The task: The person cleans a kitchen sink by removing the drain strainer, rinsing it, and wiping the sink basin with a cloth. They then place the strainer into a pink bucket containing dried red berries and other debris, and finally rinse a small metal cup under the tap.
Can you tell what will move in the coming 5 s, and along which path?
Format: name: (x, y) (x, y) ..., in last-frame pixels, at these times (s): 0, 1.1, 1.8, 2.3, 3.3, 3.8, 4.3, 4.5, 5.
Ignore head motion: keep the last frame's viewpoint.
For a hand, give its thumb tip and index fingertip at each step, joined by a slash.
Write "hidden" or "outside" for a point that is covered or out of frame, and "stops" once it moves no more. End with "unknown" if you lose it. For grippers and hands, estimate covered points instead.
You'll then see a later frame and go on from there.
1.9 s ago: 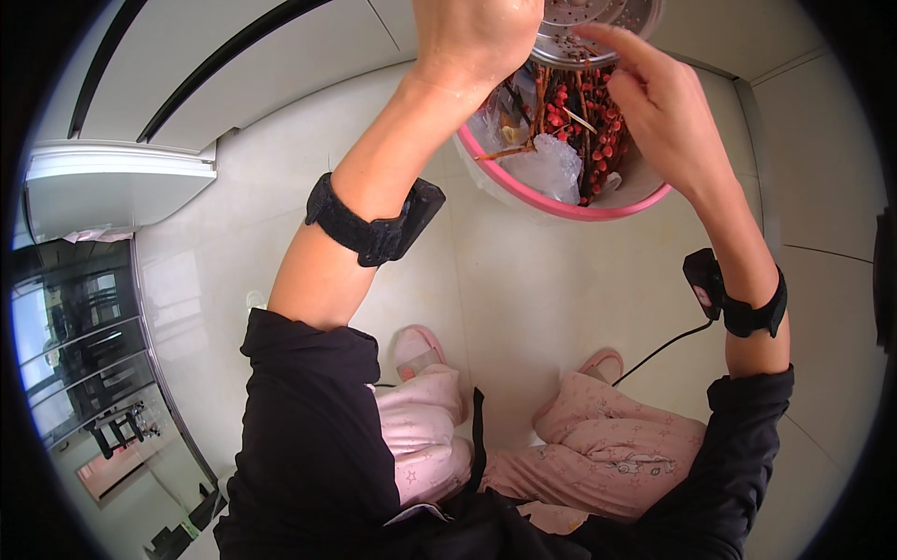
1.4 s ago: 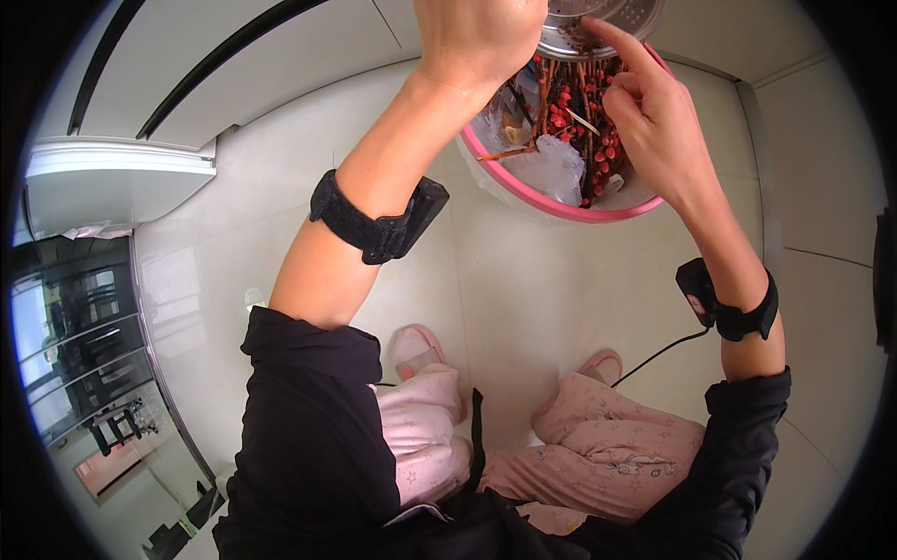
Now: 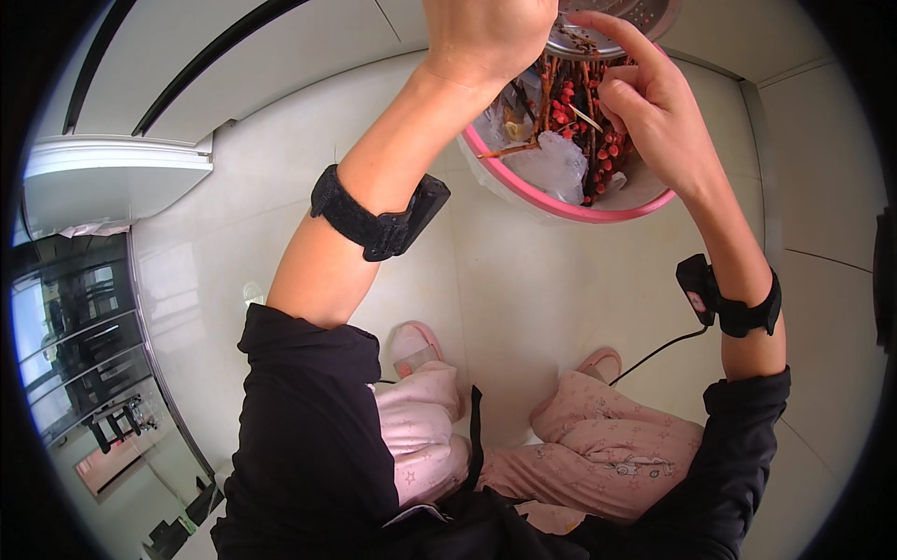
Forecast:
round metal sink strainer: (608, 14) (621, 20) (628, 27) (624, 26) (586, 18) (587, 18) (579, 19) (573, 20) (586, 23)
right hand: (609, 92)/(569, 26) (619, 90)/(573, 27) (615, 91)/(571, 42) (624, 88)/(584, 48) (622, 111)/(606, 97) (610, 124)/(577, 83) (608, 129)/(575, 97) (613, 124)/(595, 114) (615, 112)/(591, 64)

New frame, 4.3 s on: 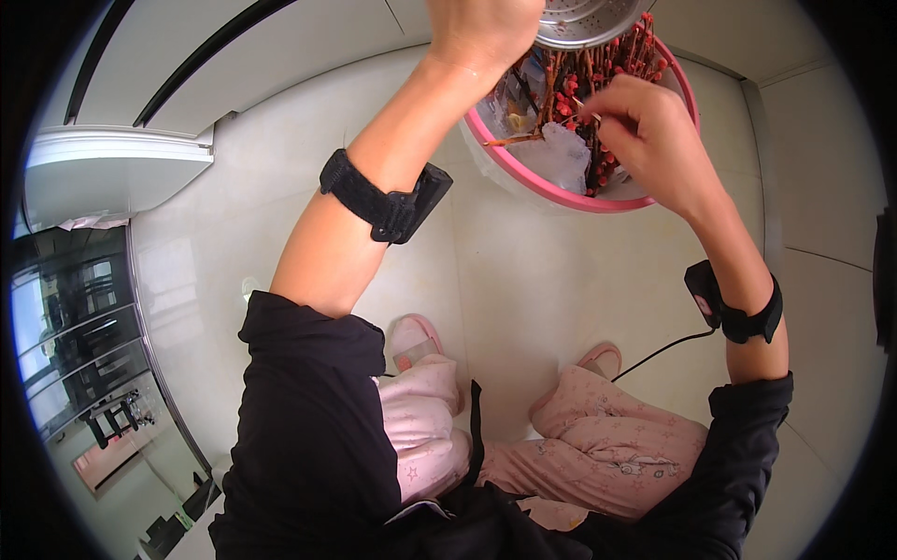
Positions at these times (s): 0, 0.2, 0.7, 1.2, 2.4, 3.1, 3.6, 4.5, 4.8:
round metal sink strainer: (586, 11) (579, 12) (592, 15) (622, 21) (586, 14) (566, 11) (557, 9) (558, 9) (571, 12)
right hand: (613, 120)/(580, 88) (618, 115)/(600, 105) (620, 103)/(596, 55) (609, 87)/(580, 42) (594, 129)/(580, 109) (621, 113)/(590, 71) (628, 107)/(592, 63) (602, 113)/(581, 103) (587, 123)/(580, 110)

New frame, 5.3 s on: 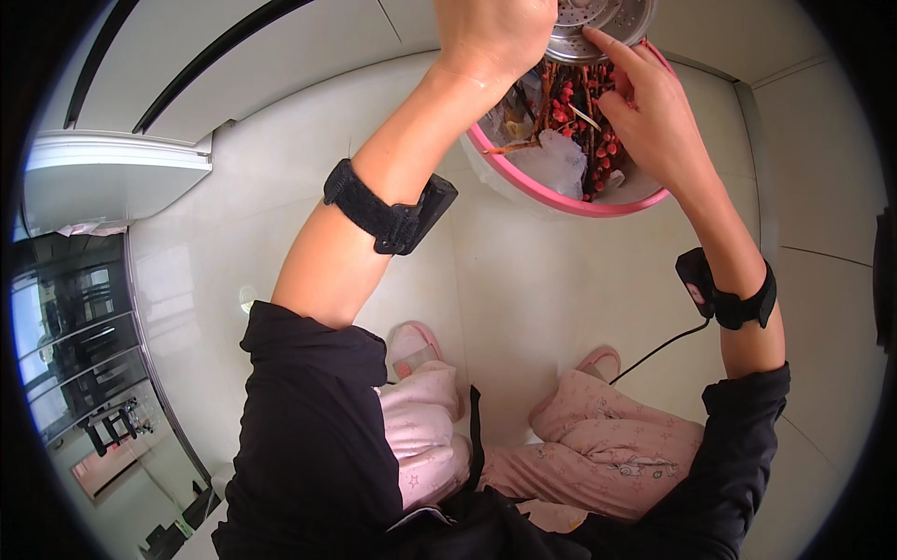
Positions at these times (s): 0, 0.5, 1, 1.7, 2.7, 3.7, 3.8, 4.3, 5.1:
round metal sink strainer: (590, 15) (557, 9) (560, 8) (587, 29) (583, 25) (567, 26) (553, 23) (586, 32) (554, 31)
right hand: (610, 94)/(590, 31) (596, 130)/(575, 123) (625, 99)/(602, 40) (599, 100)/(585, 74) (611, 95)/(584, 55) (604, 110)/(595, 96) (607, 118)/(602, 113) (588, 119)/(560, 67) (608, 116)/(584, 83)

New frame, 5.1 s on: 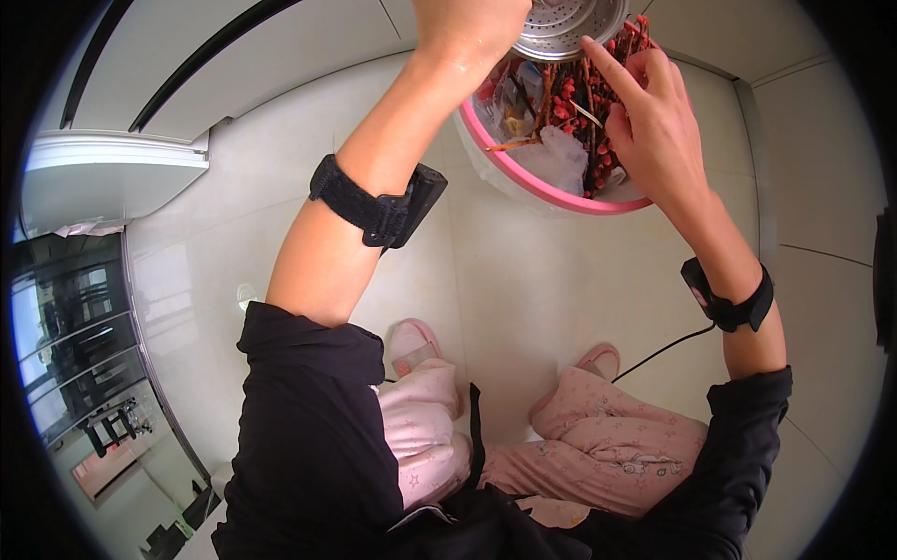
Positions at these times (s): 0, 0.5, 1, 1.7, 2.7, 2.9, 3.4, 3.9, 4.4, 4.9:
round metal sink strainer: (566, 15) (550, 15) (595, 39) (682, 51) hidden hidden hidden hidden hidden hidden
right hand: (622, 108)/(597, 72) (602, 121)/(612, 112) (627, 66)/(639, 54) (704, 72)/(693, 72) unknown

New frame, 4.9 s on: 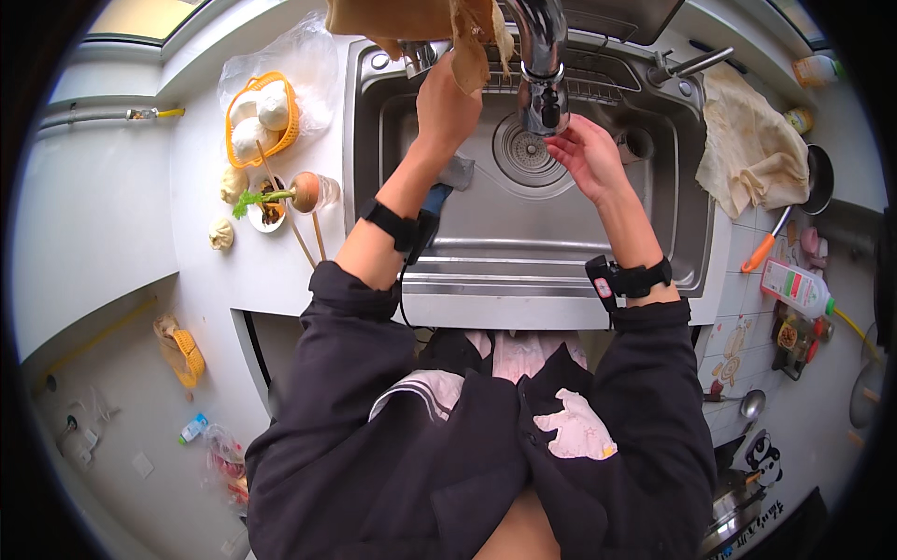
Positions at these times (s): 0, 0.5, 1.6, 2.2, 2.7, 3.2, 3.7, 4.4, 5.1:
small metal cup: (634, 146) (634, 146) (634, 146) (634, 146) (634, 146) (634, 146) (634, 146) (631, 145) (557, 156)
left hand: (473, 84)/(470, 59) (465, 86)/(466, 75) (507, 112)/(524, 119) (513, 108)/(534, 86) (547, 120)/(523, 104) (493, 110)/(503, 113) (509, 128)/(528, 134) (421, 64)/(438, 57) (448, 109)/(443, 92)
right hand: (566, 112)/(555, 117) (539, 90)/(513, 86) (510, 113)/(492, 119) (538, 112)/(515, 115) (505, 126)/(512, 114) (503, 132)/(502, 135) (509, 134)/(513, 135) (614, 153)/(652, 139) (545, 178)/(564, 131)

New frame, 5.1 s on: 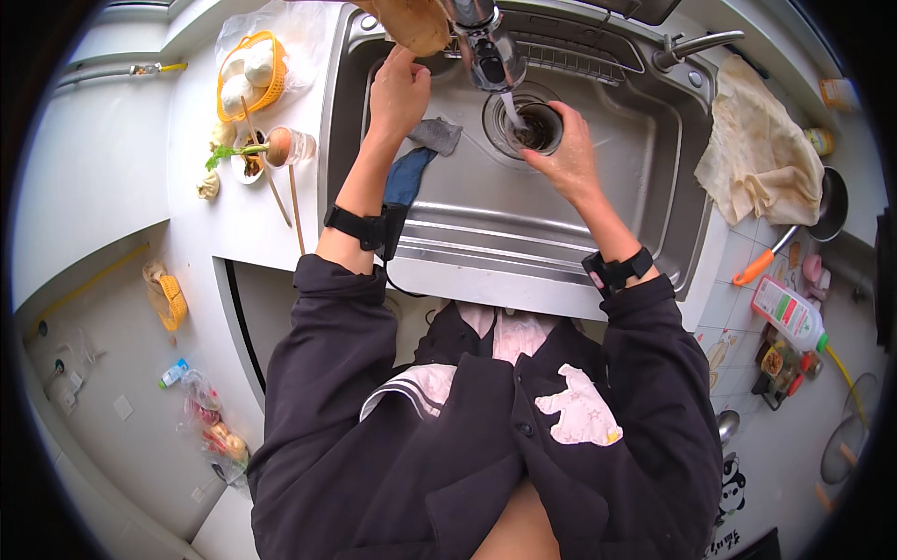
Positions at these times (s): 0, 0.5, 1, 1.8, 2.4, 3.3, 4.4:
small metal cup: (535, 127) (515, 129) (522, 132) (534, 135) (516, 126) (509, 123) (513, 139)
left hand: (425, 70)/(422, 53) (428, 61)/(425, 47) (430, 55)/(440, 51) (435, 36)/(445, 26) (534, 160)/(516, 91) (524, 153)/(508, 86) (505, 155)/(507, 107)
right hand: (526, 151)/(552, 103) (507, 153)/(532, 103) unknown

